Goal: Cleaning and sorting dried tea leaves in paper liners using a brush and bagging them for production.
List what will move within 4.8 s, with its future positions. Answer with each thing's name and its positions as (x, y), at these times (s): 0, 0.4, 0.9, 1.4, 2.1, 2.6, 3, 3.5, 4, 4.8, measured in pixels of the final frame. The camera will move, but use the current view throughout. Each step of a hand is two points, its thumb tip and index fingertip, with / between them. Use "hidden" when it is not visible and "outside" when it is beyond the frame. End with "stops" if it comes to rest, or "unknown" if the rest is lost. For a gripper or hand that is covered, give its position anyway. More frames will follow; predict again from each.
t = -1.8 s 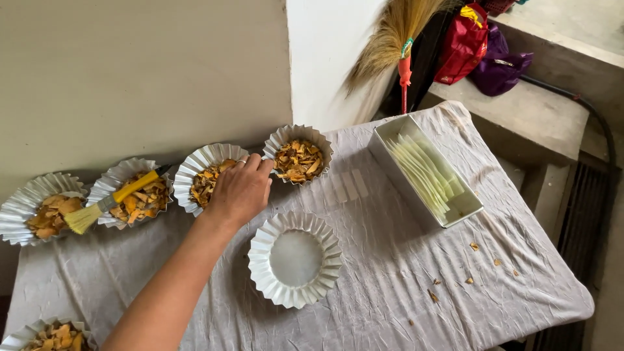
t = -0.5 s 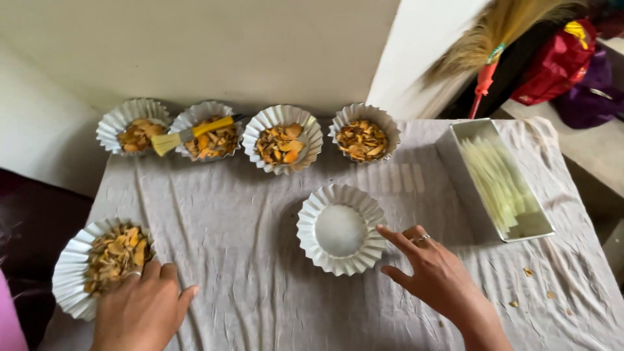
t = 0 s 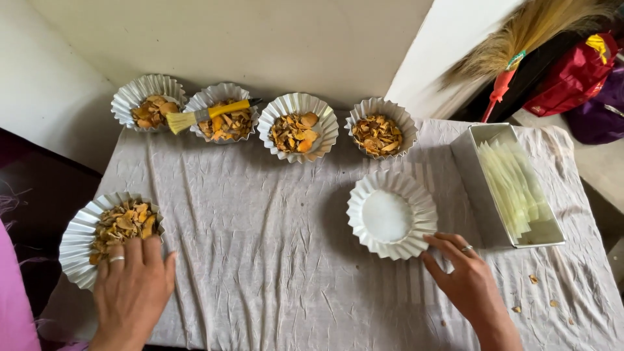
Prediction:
fluted metal tin: (392, 214) (397, 214) (403, 214) (412, 218) (417, 214) stops
fluted metal tin of dried pieces: (112, 240) (196, 226) (315, 215) (323, 209) stops
yellow-handled brush: (213, 112) (213, 112) (213, 112) (213, 112) (220, 109) (218, 164) (261, 195) (291, 204) (275, 198) (279, 219)
small dried orange-brown slice: hidden hidden hidden hidden hidden hidden hidden (348, 201) (408, 211) (441, 215)
left hand: (174, 257)/(155, 253) (226, 254)/(230, 243) (335, 250)/(332, 263) (341, 247)/(338, 249) (207, 125)/(208, 116) (251, 171)/(246, 155) (293, 196)/(291, 184) (320, 205)/(318, 195) (299, 191)/(293, 182) (309, 213)/(304, 199)
right hand: (424, 260)/(423, 238) (428, 260)/(429, 239) (435, 260)/(437, 239) (448, 262)/(451, 237) (459, 273)/(463, 255) (326, 214)/(336, 206) (339, 210)/(339, 205) (353, 211)/(349, 198) (415, 215)/(414, 206) (346, 204)/(344, 199)

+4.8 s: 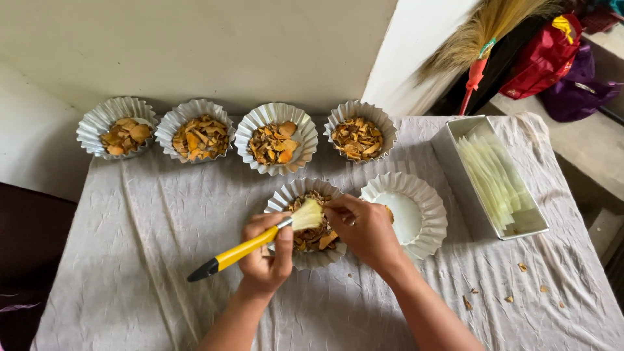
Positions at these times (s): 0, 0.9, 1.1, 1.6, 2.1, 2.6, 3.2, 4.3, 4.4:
fluted metal tin: (404, 215) (404, 215) (399, 213) (426, 220) stops
yellow-handled brush: (257, 241) (257, 209) (260, 206) (293, 206) (270, 221) (275, 217) (269, 233) (266, 212) (265, 213)
small dried orange-brown slice: (325, 207) (411, 225) (411, 225) (411, 225) (411, 225) (411, 225) (411, 225) hidden hidden
left hand: (289, 229)/(283, 216) (279, 206)/(276, 198) (283, 205)/(281, 198) (312, 206)/(309, 199) (298, 212)/(292, 203) (296, 215)/(291, 205) (303, 227)/(302, 216) (290, 207)/(287, 198) (290, 209)/(288, 200)
right hand: (328, 213)/(325, 208) (379, 247)/(380, 225) (386, 260)/(388, 248) (428, 274)/(424, 258) (334, 231)/(339, 216) (329, 229)/(331, 223) (346, 210)/(341, 205) (415, 215)/(410, 211) (402, 214)/(401, 210)

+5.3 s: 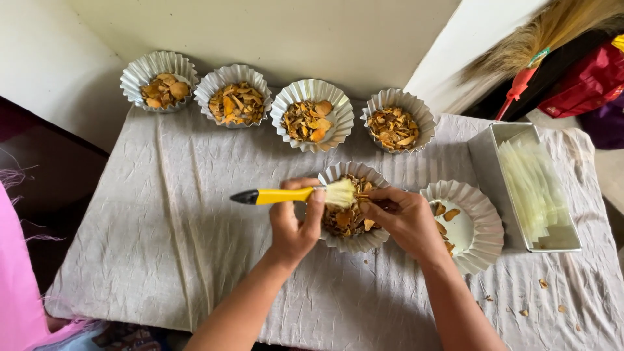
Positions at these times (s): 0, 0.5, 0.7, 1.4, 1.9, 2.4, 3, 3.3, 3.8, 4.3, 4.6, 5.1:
fluted metal tin: (459, 226) (459, 226) (454, 222) (368, 193) stops
yellow-handled brush: (293, 195) (305, 192) (315, 193) (226, 195) (199, 197) (224, 200) (211, 214) (197, 203) (192, 201) (203, 203) (206, 208) (211, 208)
small dried orange-brown slice: hidden hidden hidden hidden hidden (288, 196) (288, 194) (308, 191) (346, 198) (380, 205) stops
left hand: (324, 193)/(325, 185) (325, 196)/(325, 195) (331, 202)/(330, 199) (244, 198)/(246, 193) (224, 189)/(225, 182) (241, 194)/(237, 189) (241, 202)/(242, 194) (228, 196)/(229, 188) (219, 188)/(216, 180) (226, 191)/(224, 184) (232, 195)/(231, 190) (233, 198)/(233, 192)
right hand: (361, 209)/(365, 196) (430, 236)/(433, 210) (404, 255)/(415, 231) (343, 235)/(342, 216) (281, 213)/(285, 198) (291, 208)/(287, 192) (289, 194)/(280, 188) (315, 194)/(310, 184) (323, 201)/(325, 185) (283, 204)/(281, 195) (278, 202)/(278, 192) (276, 200)/(283, 189)

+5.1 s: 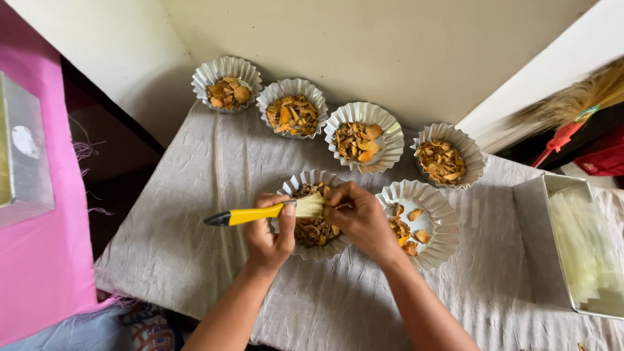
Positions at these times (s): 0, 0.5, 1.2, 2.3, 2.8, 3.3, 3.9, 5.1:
yellow-handled brush: (265, 213) (263, 210) (251, 207) (261, 210) (248, 209) (254, 209) (252, 209) (240, 208)
left hand: (288, 206)/(287, 201) (285, 203)/(285, 197) (273, 198)/(271, 191) (284, 207)/(286, 198) (271, 206)/(271, 198) (276, 207)/(276, 197) (272, 204)/(270, 194) (262, 206)/(261, 195)
right hand: (323, 215)/(331, 205) (396, 227)/(399, 214) (305, 215)/(323, 191) (321, 208)/(319, 200) (358, 227)/(360, 213) (349, 223)/(351, 209) (315, 222)/(314, 206) (411, 219)/(412, 212)

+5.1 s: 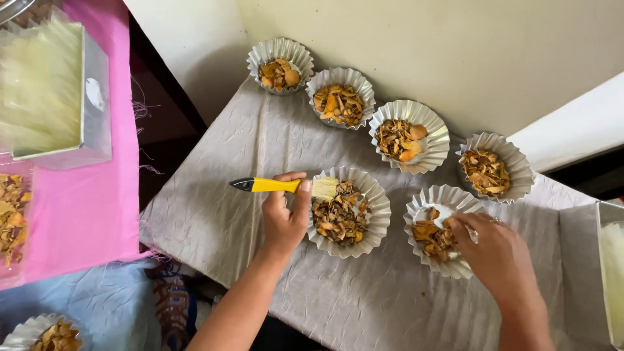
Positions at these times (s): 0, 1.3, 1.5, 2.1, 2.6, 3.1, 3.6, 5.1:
fluted metal tin: (449, 231) (467, 242) (469, 248) (483, 257) stops
yellow-handled brush: (285, 185) (335, 201) (341, 198) (331, 190) (313, 190) (323, 195) (311, 181) (357, 194)
left hand: (307, 187)/(305, 176) (354, 206)/(349, 188) (361, 204)/(354, 185) (351, 190)/(346, 174) (336, 189)/(334, 174) (346, 194)/(344, 183) (332, 185)/(332, 177) (383, 200)/(383, 191)
right hand: (452, 225)/(451, 218) (449, 283)/(452, 267) (462, 296)/(462, 281) (374, 222)/(379, 200) (370, 207)/(371, 198) (385, 199)/(382, 197) (499, 262)/(495, 252) (417, 231)/(418, 218)

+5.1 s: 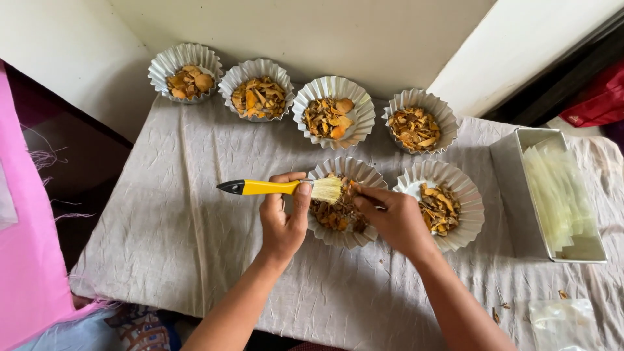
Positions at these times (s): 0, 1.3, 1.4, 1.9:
yellow-handled brush: (280, 187) (264, 182) (265, 183) (289, 184)
left hand: (306, 186)/(306, 177) (289, 180)/(287, 170) (290, 181)/(288, 171) (311, 184)/(310, 175)
right hand: (354, 205)/(355, 191) (342, 219)/(343, 200) (328, 225)/(326, 198) (357, 210)/(352, 204)

